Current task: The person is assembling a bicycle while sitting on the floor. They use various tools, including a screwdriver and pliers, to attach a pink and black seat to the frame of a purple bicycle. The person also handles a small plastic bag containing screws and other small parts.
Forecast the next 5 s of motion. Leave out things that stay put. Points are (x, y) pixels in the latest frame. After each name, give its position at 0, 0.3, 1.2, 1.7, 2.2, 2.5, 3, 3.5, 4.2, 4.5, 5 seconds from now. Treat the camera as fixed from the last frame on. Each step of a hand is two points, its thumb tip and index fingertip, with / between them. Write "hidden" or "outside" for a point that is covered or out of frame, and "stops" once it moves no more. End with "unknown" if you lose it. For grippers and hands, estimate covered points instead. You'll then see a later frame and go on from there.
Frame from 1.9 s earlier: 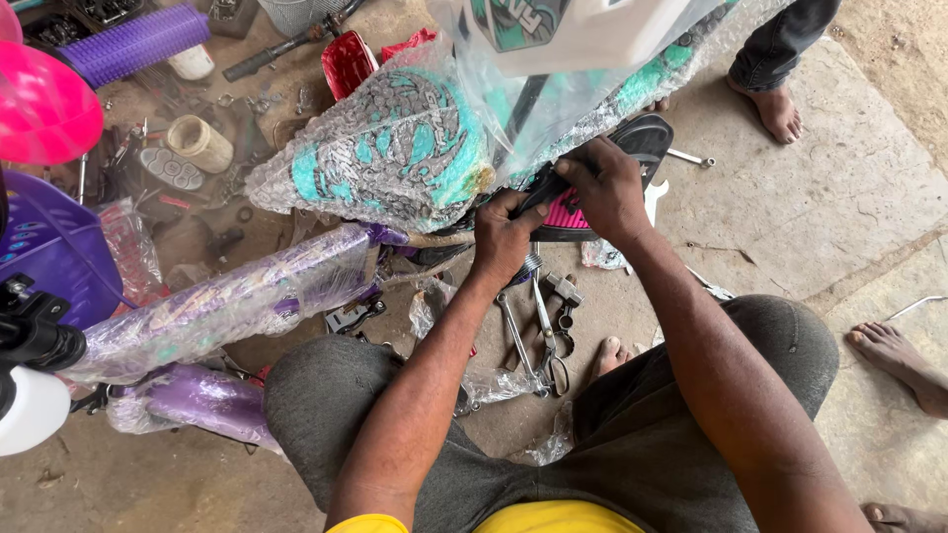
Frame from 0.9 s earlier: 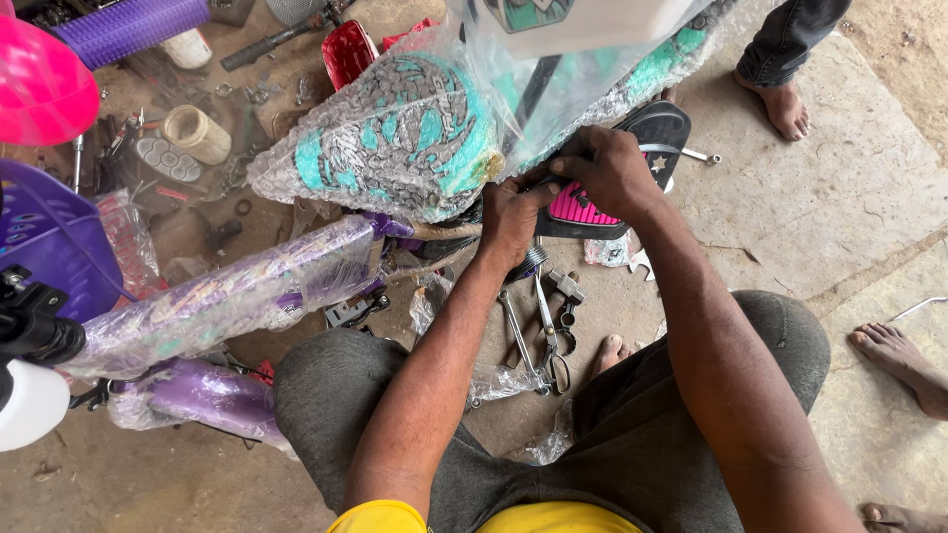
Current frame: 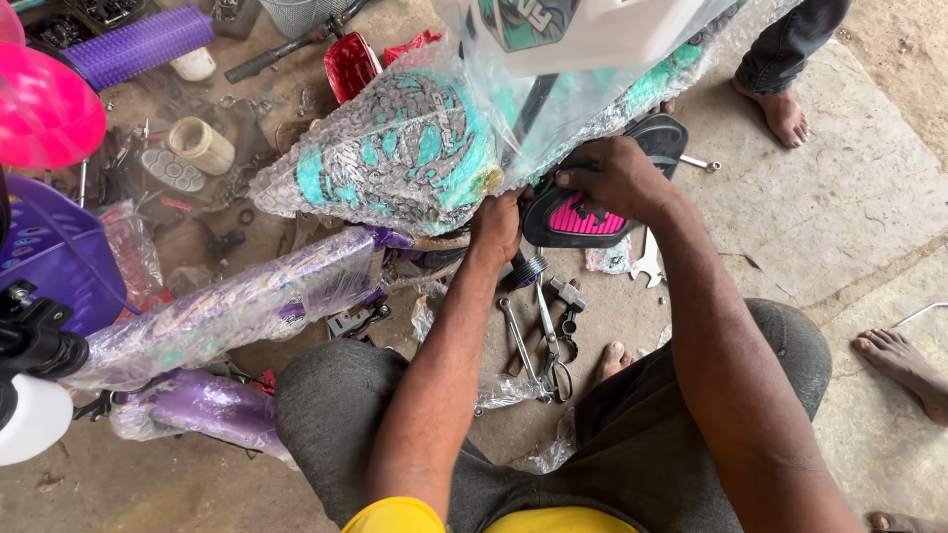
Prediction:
black and pink plastic bicycle guard: (604, 190) (604, 202) (594, 193) (595, 193) (608, 197) (603, 192) (589, 184) stops
left hand: (517, 191)/(528, 194) (510, 190)/(525, 183) (516, 185)/(522, 182) (511, 184)/(518, 175) (511, 184)/(520, 173) (523, 192)/(526, 192) (525, 183)/(529, 176) (522, 187)/(527, 176) (521, 179)/(530, 170) (524, 182)/(536, 183) (528, 179)/(530, 184)
right hand: (563, 182)/(563, 174) (555, 174)/(573, 176) (557, 169)/(572, 174) (554, 170)/(566, 169) (556, 169)/(566, 166) (563, 174)/(567, 168) (552, 170)/(562, 174) (551, 171)/(560, 173) (554, 164)/(560, 162) (559, 163)/(563, 161) (551, 165)/(557, 166)

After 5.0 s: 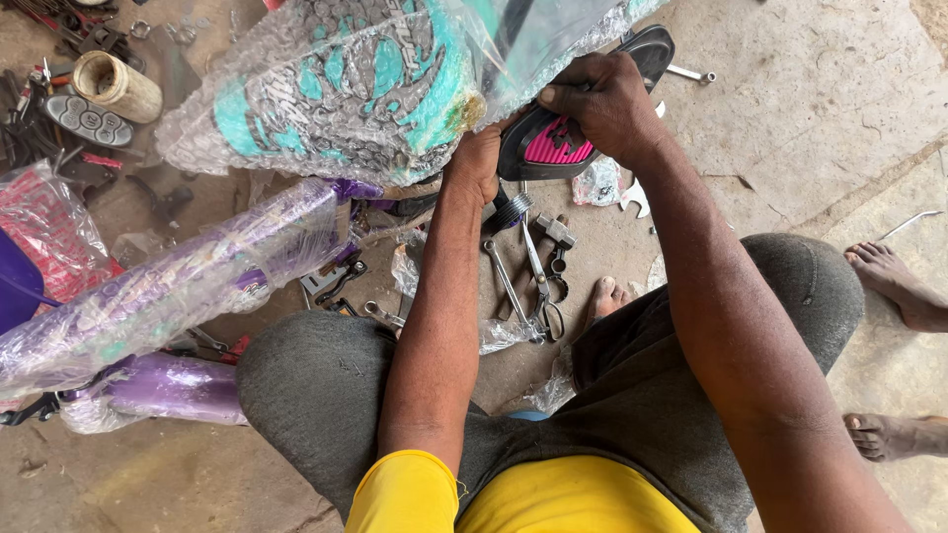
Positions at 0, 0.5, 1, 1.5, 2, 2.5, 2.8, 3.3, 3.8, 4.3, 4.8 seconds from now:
black and pink plastic bicycle guard: (581, 118) (587, 111) (585, 112) (582, 116) (588, 110) (598, 109) (604, 108) (625, 135) (606, 124) stops
red screwdriver: hidden hidden hidden hidden hidden hidden hidden hidden (536, 276) (638, 192) (616, 247)
left hand: (514, 112)/(516, 118) (505, 114)/(520, 104) (499, 127)/(510, 107) (527, 120)/(523, 96) (523, 115)/(524, 105) (522, 120)/(519, 96) (524, 123)/(520, 97) (567, 139)/(557, 129) (542, 129)/(533, 110) (535, 127)/(527, 95) (550, 122)/(531, 99)
right hand: (543, 93)/(550, 94) (544, 91)/(545, 96) (535, 87)/(541, 96) (540, 91)/(542, 99) (540, 90)/(542, 92) (533, 108)/(541, 89) (534, 100)/(544, 85) (459, 322)/(453, 316) (551, 288)/(553, 284) (659, 247)/(654, 206) (646, 293)/(639, 267)

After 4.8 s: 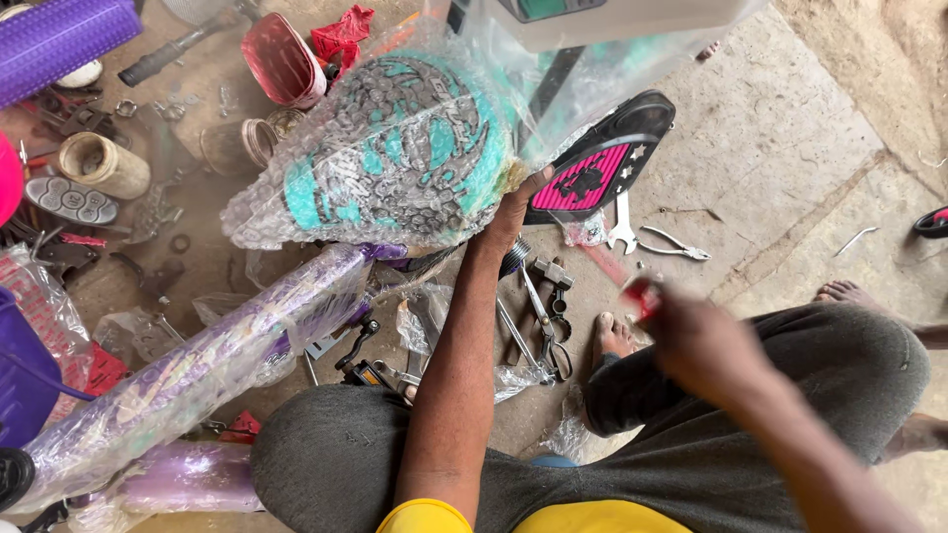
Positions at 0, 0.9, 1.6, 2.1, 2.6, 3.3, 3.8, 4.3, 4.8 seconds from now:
red screwdriver: (625, 283) (534, 345) stops
left hand: (548, 174)/(526, 154) (538, 178)/(509, 139) (530, 173)/(533, 168) (525, 181)/(523, 168) (532, 176)/(519, 157) (525, 182)/(507, 163) (529, 179)/(510, 146) (526, 186)/(516, 177) (524, 182)/(523, 158)
right hand: (655, 323)/(644, 299) (561, 155)/(564, 158) (555, 167)/(544, 157) (549, 159)/(551, 161) (550, 151)/(551, 160) (543, 152)/(546, 157) (549, 155)/(549, 156) (548, 155)/(549, 159) (541, 157)/(548, 146)

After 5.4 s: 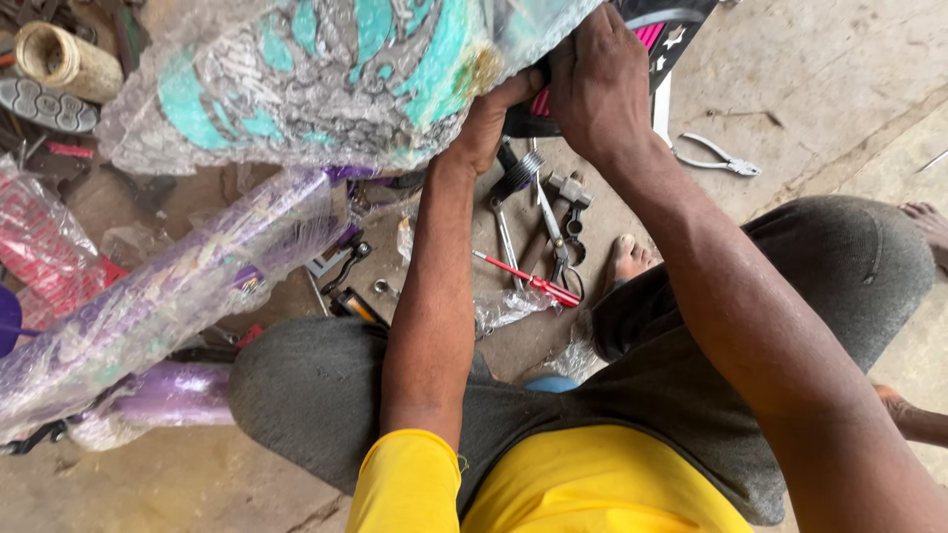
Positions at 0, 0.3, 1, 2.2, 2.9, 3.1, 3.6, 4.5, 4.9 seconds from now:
red screwdriver: (532, 280) (532, 280) (532, 280) (564, 273) (504, 233) (516, 221) (513, 240) (530, 259) (542, 232)
left hand: (533, 79)/(534, 48) (530, 82)/(527, 50) (526, 78)/(527, 48) (474, 104)/(466, 107) (524, 238)/(510, 204) (513, 253)/(503, 213) (513, 257)/(491, 251) (528, 247)/(520, 253) (554, 260)/(541, 239)
right hand: (568, 33)/(569, 15) (555, 41)/(567, 29) (547, 48)/(559, 18) (526, 237)/(524, 232) (759, 33)/(722, 36) (609, 191)/(598, 177) (581, 203)/(563, 204) (549, 258)/(532, 243) (534, 243)/(526, 225)

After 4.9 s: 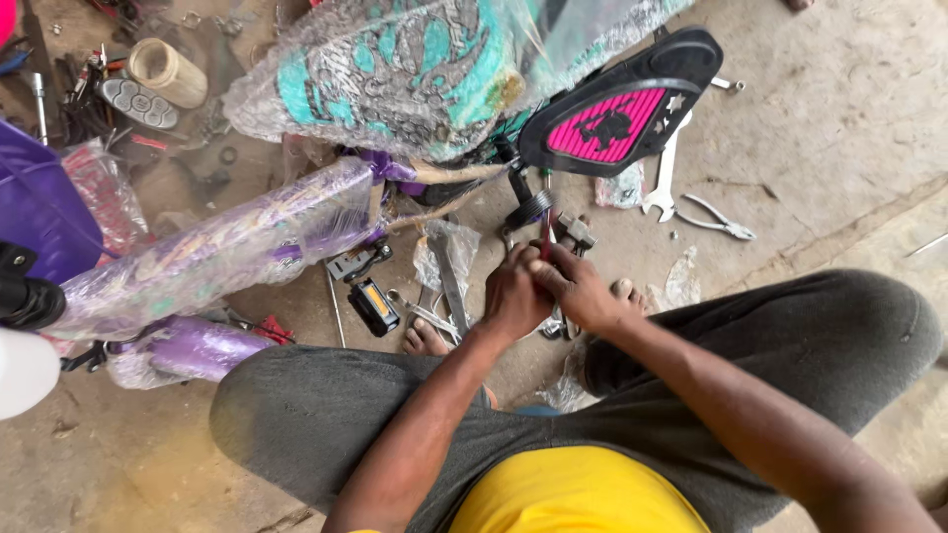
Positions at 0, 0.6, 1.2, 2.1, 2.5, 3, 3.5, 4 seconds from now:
black and pink plastic bicycle guard: (622, 111) (622, 111) (622, 111) (642, 100) (639, 98) (639, 97) (629, 107) (631, 98)
red screwdriver: (547, 247) (543, 292) (519, 295) (704, 127) (688, 124) (681, 118) (683, 124) (682, 112)
left hand: (555, 279)/(546, 259) (466, 195)/(468, 207) (533, 180)/(522, 159) (592, 102)/(567, 145) (589, 105)/(590, 108) (584, 104)/(582, 138) (582, 113)/(586, 116) (581, 101)/(558, 154)
right hand: (539, 261)/(534, 247) (556, 294)/(551, 288) (526, 287)/(526, 286) (724, 181)/(724, 141) (728, 175)/(703, 141) (729, 166)/(704, 136) (714, 145)/(729, 120) (685, 147)/(707, 113)

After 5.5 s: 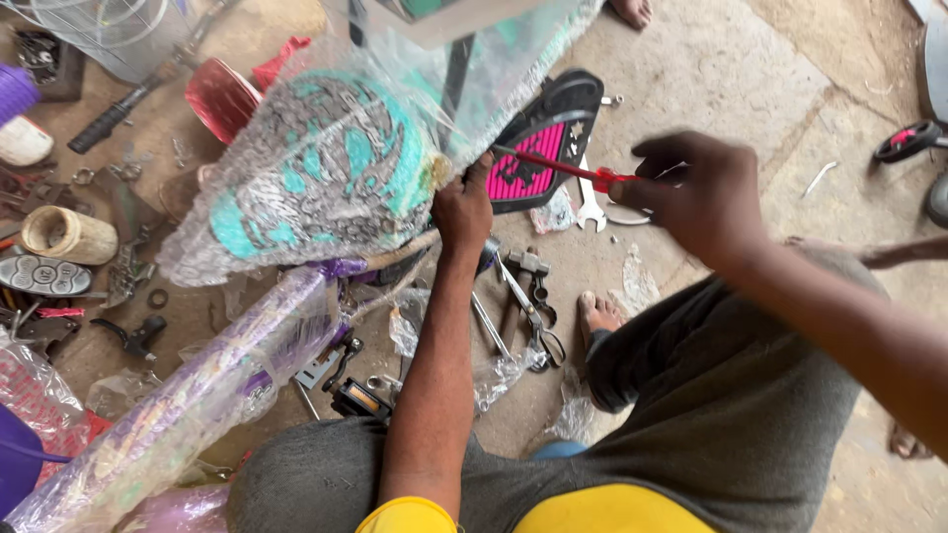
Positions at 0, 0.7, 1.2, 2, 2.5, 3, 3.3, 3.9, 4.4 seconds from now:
red screwdriver: (595, 176) (587, 189) (597, 193) (607, 179) (612, 183) (630, 168) (693, 123) (624, 135) (636, 155)
left hand: (488, 157)/(488, 185) (486, 154)/(488, 169) (485, 170)/(494, 207) (489, 260)/(495, 238) (446, 239)/(452, 236) (437, 185)/(425, 179) (462, 203)/(475, 190) (473, 168)/(489, 157) (474, 176)/(488, 169)
right hand: (619, 181)/(625, 162) (611, 216)/(617, 175) (615, 230)/(617, 189) (630, 213)/(635, 168) (633, 218)/(637, 170) (664, 199)/(663, 159) (690, 180)/(676, 141) (628, 178)/(621, 142) (645, 198)/(650, 150)

